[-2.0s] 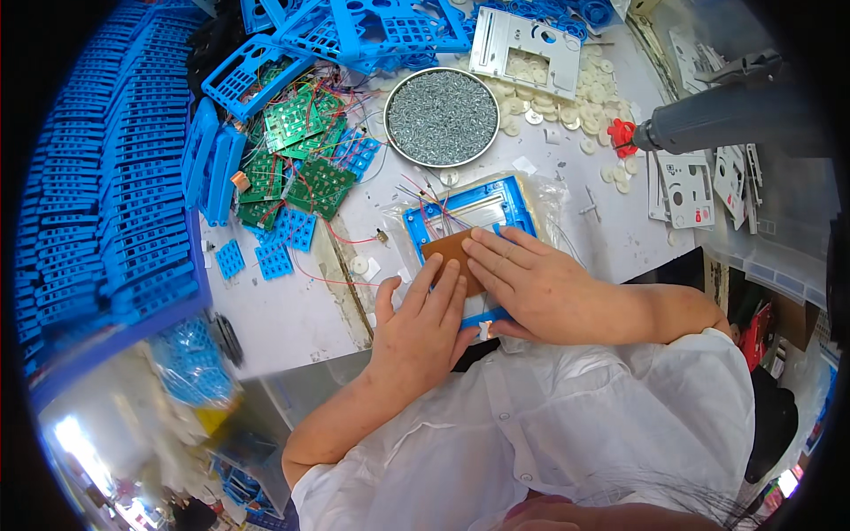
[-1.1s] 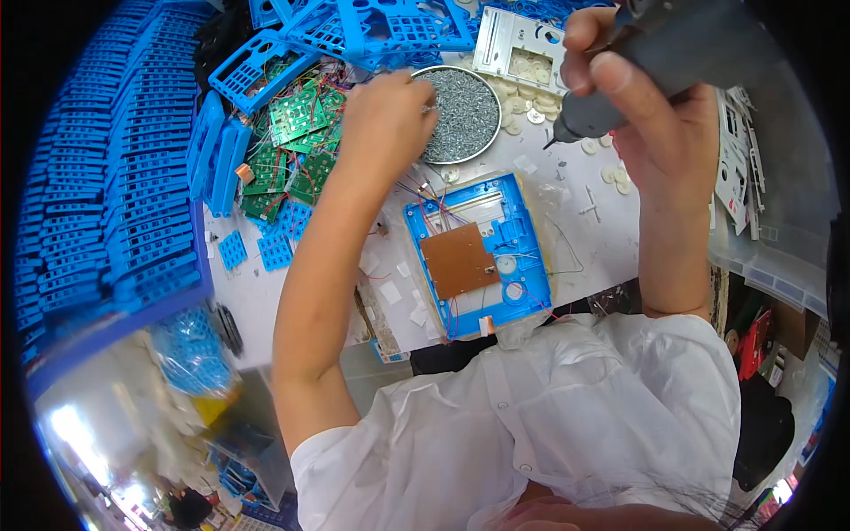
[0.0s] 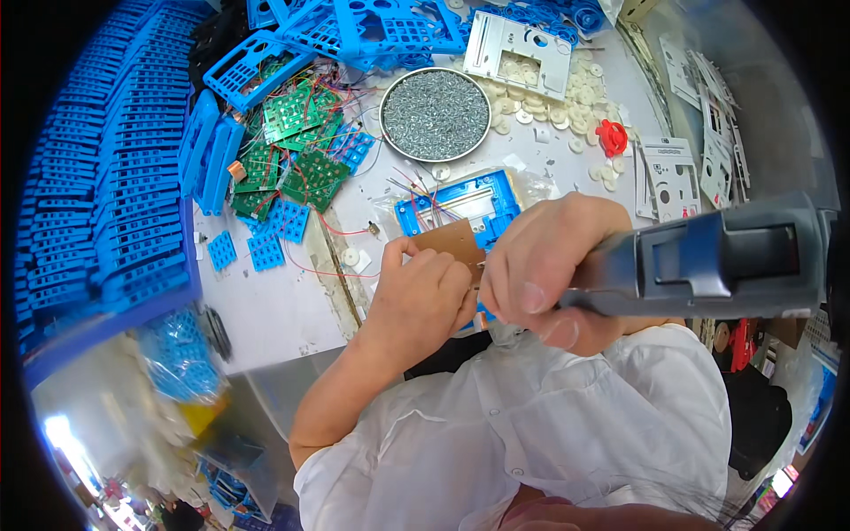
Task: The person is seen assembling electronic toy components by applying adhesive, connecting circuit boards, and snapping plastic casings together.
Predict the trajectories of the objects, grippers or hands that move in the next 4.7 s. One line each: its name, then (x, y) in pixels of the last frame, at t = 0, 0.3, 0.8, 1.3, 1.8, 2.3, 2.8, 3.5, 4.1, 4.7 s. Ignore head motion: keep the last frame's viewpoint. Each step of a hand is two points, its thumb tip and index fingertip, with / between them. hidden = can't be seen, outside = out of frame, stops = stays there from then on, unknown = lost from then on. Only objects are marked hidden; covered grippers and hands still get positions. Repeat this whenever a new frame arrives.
grey electric screwdriver: (691, 265) (674, 275) (618, 267) (567, 329) (660, 276) (629, 219) (582, 235) (656, 266) (553, 211) (491, 216)
left hand: (468, 288)/(456, 291) (471, 297)/(456, 295) (435, 294)/(413, 295) (448, 301)/(438, 301) (468, 295)/(465, 290) (440, 196)/(435, 181) (428, 99)/(418, 104) (450, 296)/(451, 288) (439, 289)/(432, 279) (451, 299)/(440, 284)
right hand: (541, 352)/(533, 290) (489, 355)/(495, 309) (467, 317)/(466, 289) (448, 324)/(452, 315) (526, 344)/(509, 302) (493, 268)/(497, 228) (453, 259)/(464, 247) (506, 358)/(485, 291) (418, 287)/(415, 247) (397, 274)/(395, 253)

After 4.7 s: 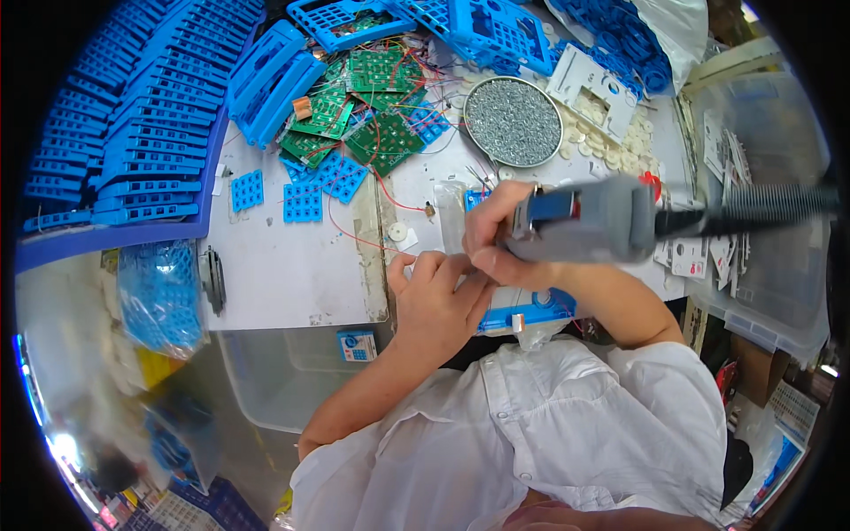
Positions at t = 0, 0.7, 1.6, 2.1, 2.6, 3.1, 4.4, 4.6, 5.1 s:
grey electric screwdriver: (582, 223) (729, 145) stops
small copper-coloured wired component: (518, 323) (518, 323) (504, 322) (505, 316) (506, 316) (503, 317) (503, 310) stops
left hand: (486, 297)/(483, 279) (470, 308)/(462, 305) (491, 327)/(488, 329) (491, 314)/(501, 326) (494, 323)/(500, 322) (499, 326)/(502, 319) (491, 318)/(490, 313) (489, 313)/(490, 304) (485, 313)/(494, 300)
right hand: (474, 254)/(479, 234) (661, 252)/(723, 210) (517, 328)/(522, 324) (518, 323)/(520, 318) (520, 321)/(527, 318) (517, 322)/(524, 319) (519, 313)/(522, 309) (518, 311)/(520, 308) (515, 318)/(518, 312)

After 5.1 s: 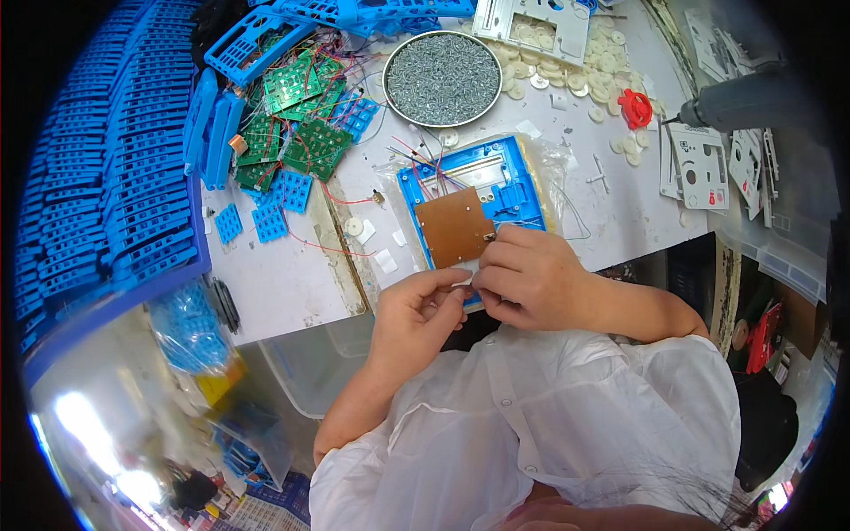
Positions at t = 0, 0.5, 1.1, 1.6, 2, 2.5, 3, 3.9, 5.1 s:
small white adhesive backing paper: (462, 283) (462, 281) (458, 282) (464, 288) (481, 239) hidden hidden hidden hidden
left hand: (456, 291)/(466, 275) (458, 293)/(463, 271) (457, 293)/(438, 262) (454, 295)/(450, 291) (455, 295)/(450, 290) (447, 289)/(443, 291) (447, 293)/(443, 295) (444, 292)/(438, 295) (452, 293)/(444, 289)
right hand: (490, 291)/(487, 286) (494, 276)/(483, 265) (473, 279)/(459, 262) (477, 282)/(458, 272) (494, 242)/(480, 239) (506, 271)/(498, 266) (472, 289)/(473, 278) (478, 300)/(476, 282) (472, 288)/(482, 275)

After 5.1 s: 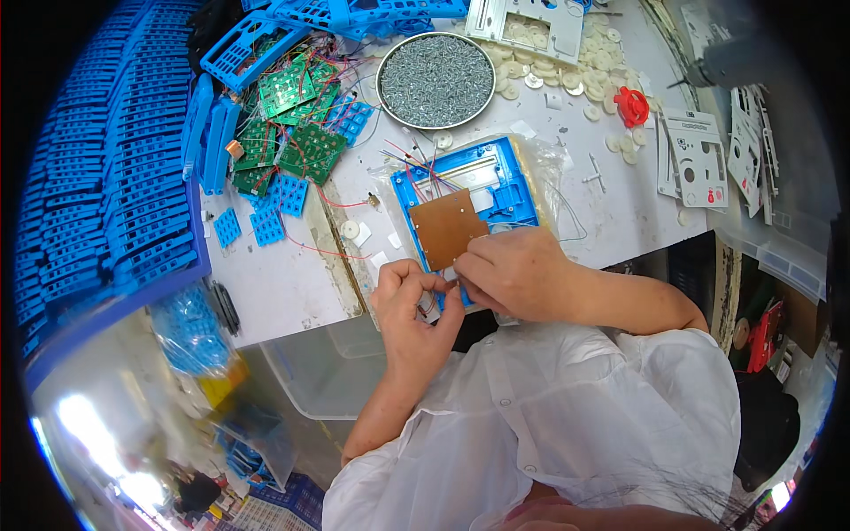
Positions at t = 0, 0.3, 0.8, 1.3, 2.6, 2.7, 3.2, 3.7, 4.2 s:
left hand: (449, 294)/(440, 290) (453, 292)/(444, 289) (453, 288)/(446, 285) (450, 287)/(441, 284) (441, 292)/(419, 285) (437, 297)/(412, 287) (421, 303)/(414, 313) (414, 308)/(407, 316) (472, 301)/(469, 295)
right hand: (468, 289)/(478, 276) (480, 284)/(480, 273) (480, 282)/(482, 272) (490, 302)/(477, 283) (493, 327)/(469, 288) (487, 321)/(457, 283) (488, 321)/(446, 276) (492, 315)/(455, 271) (500, 305)/(477, 270)

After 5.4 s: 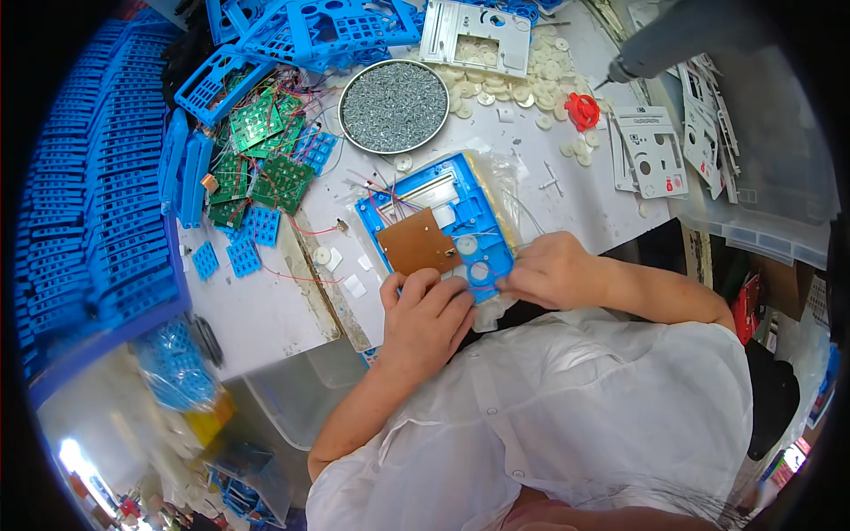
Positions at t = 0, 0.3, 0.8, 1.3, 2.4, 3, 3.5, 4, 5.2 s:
left hand: (467, 313)/(472, 296) (473, 312)/(495, 289) (474, 312)/(499, 284) (483, 314)/(504, 281) (406, 242)/(413, 207) (426, 217)/(410, 190) (416, 264)/(419, 248) (420, 285)/(423, 259) (403, 204)/(391, 202)
right hand: (511, 295)/(515, 287) (519, 281)/(509, 272) (514, 279)/(511, 266) (517, 271)/(510, 257) (437, 270)/(433, 261) (449, 213)/(448, 207) (515, 274)/(512, 268) (390, 182)/(397, 168) (405, 171)/(407, 159)

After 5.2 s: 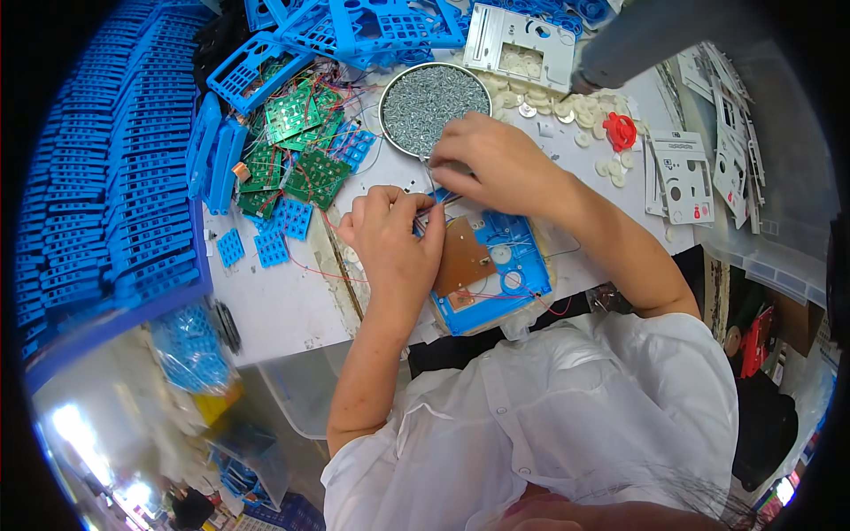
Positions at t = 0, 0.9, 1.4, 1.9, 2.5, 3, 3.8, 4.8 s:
left hand: (438, 211)/(427, 208) (444, 207)/(436, 206) (453, 211)/(455, 204) (461, 222)/(463, 213) (463, 221)/(462, 214) (473, 246)/(470, 230) (460, 216)/(454, 210) (450, 210)/(439, 208)
right hand: (443, 178)/(446, 167) (499, 258)/(496, 249) (507, 237)/(501, 235) (496, 227)/(493, 218) (506, 248)/(499, 231) (505, 256)/(497, 234) (506, 257)/(484, 228) (506, 259)/(485, 226)

